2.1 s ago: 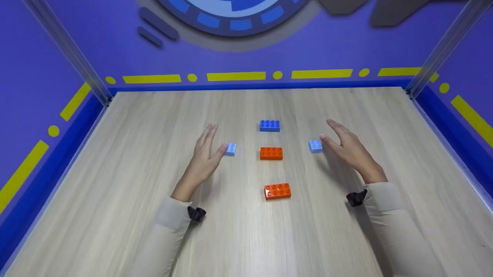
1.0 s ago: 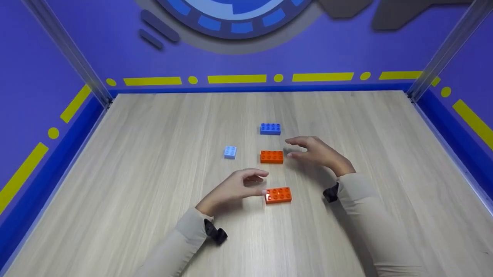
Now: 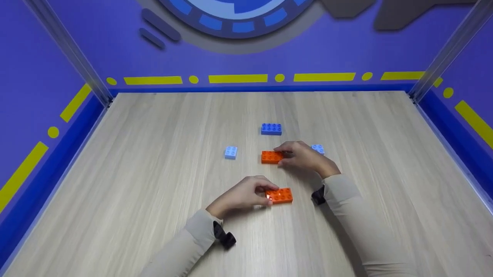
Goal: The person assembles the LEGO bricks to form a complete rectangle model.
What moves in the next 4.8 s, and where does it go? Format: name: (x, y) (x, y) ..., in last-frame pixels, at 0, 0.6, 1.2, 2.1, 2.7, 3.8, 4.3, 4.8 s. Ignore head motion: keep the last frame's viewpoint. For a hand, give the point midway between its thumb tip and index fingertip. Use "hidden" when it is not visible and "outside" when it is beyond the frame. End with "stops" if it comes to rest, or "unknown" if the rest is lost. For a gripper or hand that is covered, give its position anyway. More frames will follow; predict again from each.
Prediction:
orange 2x4 brick: (280, 195) (279, 196) (275, 193) (268, 189) (265, 186) (263, 182) stops
orange 2x4 brick: (272, 157) (273, 158) (275, 159) (279, 162) (280, 164) (284, 168) stops
left hand: (278, 199) (278, 199) (274, 196) (267, 191) (264, 189) (261, 185) (259, 182) (260, 180)
right hand: (279, 161) (280, 162) (281, 163) (286, 166) (287, 168) (290, 172) stops

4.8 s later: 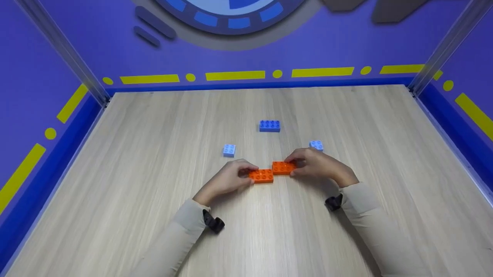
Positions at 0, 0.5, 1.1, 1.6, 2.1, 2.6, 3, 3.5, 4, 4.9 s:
right hand: (290, 172) (290, 173) (291, 173) (291, 174) (291, 174) (291, 175) (288, 164) (288, 143) (280, 132) (276, 131)

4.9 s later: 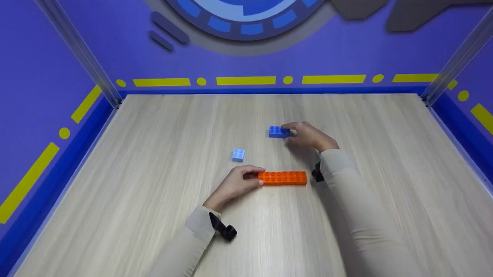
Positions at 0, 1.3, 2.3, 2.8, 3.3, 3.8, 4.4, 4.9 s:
dark blue 2x4 brick: (280, 132) (280, 138) (281, 146) (283, 148) (284, 152) (284, 158) (283, 166) (282, 170)
right hand: (286, 137) (288, 142) (288, 150) (290, 152) (292, 156) (292, 162) (292, 169) (291, 173)

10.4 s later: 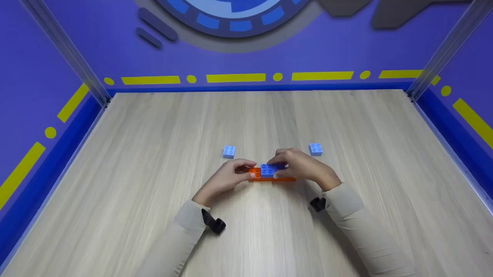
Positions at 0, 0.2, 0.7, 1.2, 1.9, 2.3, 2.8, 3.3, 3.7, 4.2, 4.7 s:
light blue 2x2 brick: (229, 152) (229, 152) (229, 152) (229, 152) (229, 153) (230, 155) (231, 156) (233, 157) (234, 158) (239, 159) (243, 161)
left hand: (257, 173) (255, 168) (244, 158) (236, 155) (234, 155) (233, 158) (234, 159) (235, 159) (237, 161) (242, 161) (246, 163)

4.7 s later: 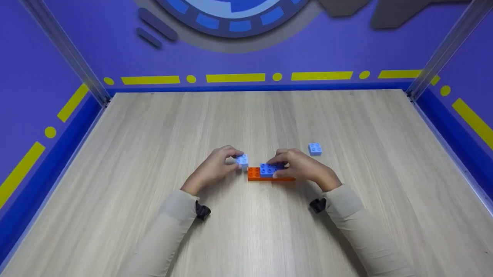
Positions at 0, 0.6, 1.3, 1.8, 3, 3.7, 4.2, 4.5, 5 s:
light blue 2x2 brick: (243, 161) (248, 164) (252, 167) stops
left hand: (245, 163) (251, 166) (255, 169) (257, 170) stops

